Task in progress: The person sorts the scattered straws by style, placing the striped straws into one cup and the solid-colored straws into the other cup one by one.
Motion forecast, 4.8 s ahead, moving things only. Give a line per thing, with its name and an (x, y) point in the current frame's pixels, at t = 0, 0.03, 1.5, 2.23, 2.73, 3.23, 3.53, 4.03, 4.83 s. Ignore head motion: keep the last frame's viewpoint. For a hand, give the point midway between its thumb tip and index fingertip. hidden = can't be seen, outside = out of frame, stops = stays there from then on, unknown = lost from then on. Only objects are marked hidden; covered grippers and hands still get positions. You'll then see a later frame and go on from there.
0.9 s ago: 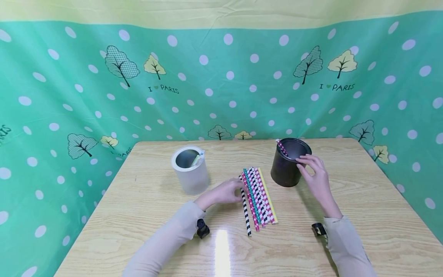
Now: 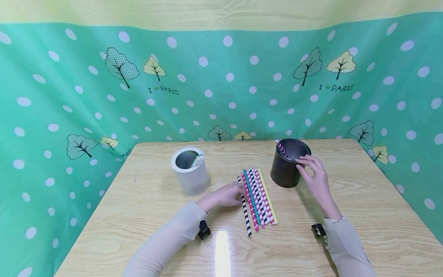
black and white striped straw: (244, 205) (244, 205) (250, 196) (254, 171) (260, 157) (266, 149) (269, 143) (275, 137) (282, 133)
left hand: (242, 204) (242, 204) (247, 193) (252, 174) (258, 162) (264, 153) (268, 149) (275, 142) (282, 136)

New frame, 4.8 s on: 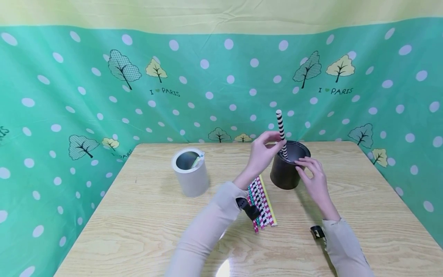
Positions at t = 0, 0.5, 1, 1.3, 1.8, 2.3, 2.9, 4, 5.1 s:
black and white striped straw: (282, 135) (284, 139) (284, 144) (289, 155) stops
magenta straw with white dots: (255, 225) (255, 225) (255, 225) (255, 225) (255, 225) (255, 225) (255, 225) (255, 225) (250, 204)
left hand: (282, 138) (285, 140) (284, 146) (281, 150) (272, 163) (267, 172) (258, 181) (248, 192) (247, 199)

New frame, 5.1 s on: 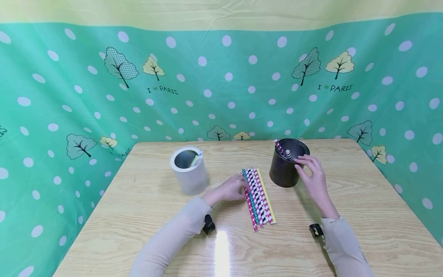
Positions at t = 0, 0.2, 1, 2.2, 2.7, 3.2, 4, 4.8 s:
magenta straw with white dots: (248, 202) (248, 202) (247, 202) (252, 192) (252, 178) (256, 164) (261, 149) (267, 137)
left hand: (246, 197) (245, 198) (243, 201) (245, 190) (248, 181) (253, 170) (261, 155) (268, 143)

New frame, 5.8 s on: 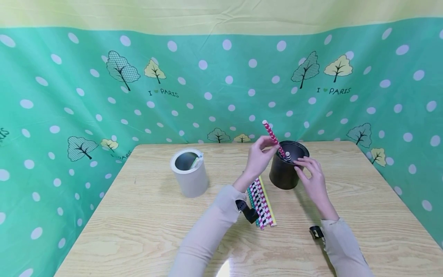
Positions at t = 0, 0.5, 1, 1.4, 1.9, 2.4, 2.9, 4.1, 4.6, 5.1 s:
magenta straw with white dots: (276, 142) (277, 142) (281, 149) stops
left hand: (276, 143) (279, 144) (275, 152) (266, 163) (263, 175) (255, 181) (251, 187) (249, 198) (247, 201) (247, 202)

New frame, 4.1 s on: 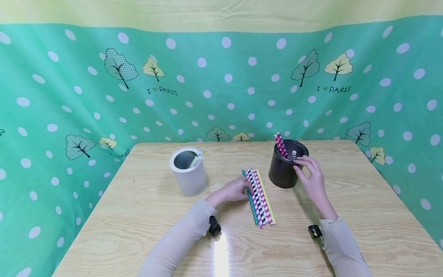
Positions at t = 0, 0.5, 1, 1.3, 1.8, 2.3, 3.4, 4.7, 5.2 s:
teal patterned straw: (250, 197) (249, 198) (248, 198) (248, 198) (248, 197) (249, 193) (252, 180) (258, 155) (260, 145)
left hand: (248, 197) (246, 200) (246, 201) (246, 201) (247, 199) (246, 194) (250, 182) (257, 158) (259, 147)

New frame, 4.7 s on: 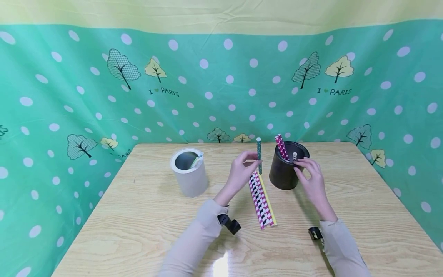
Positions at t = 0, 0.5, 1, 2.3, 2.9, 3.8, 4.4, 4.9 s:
teal patterned straw: (260, 156) (262, 146) (266, 139) (277, 141) (280, 142) (283, 154) stops
left hand: (258, 159) (260, 148) (266, 141) (276, 140) (279, 144) (267, 162) (263, 175) (257, 184)

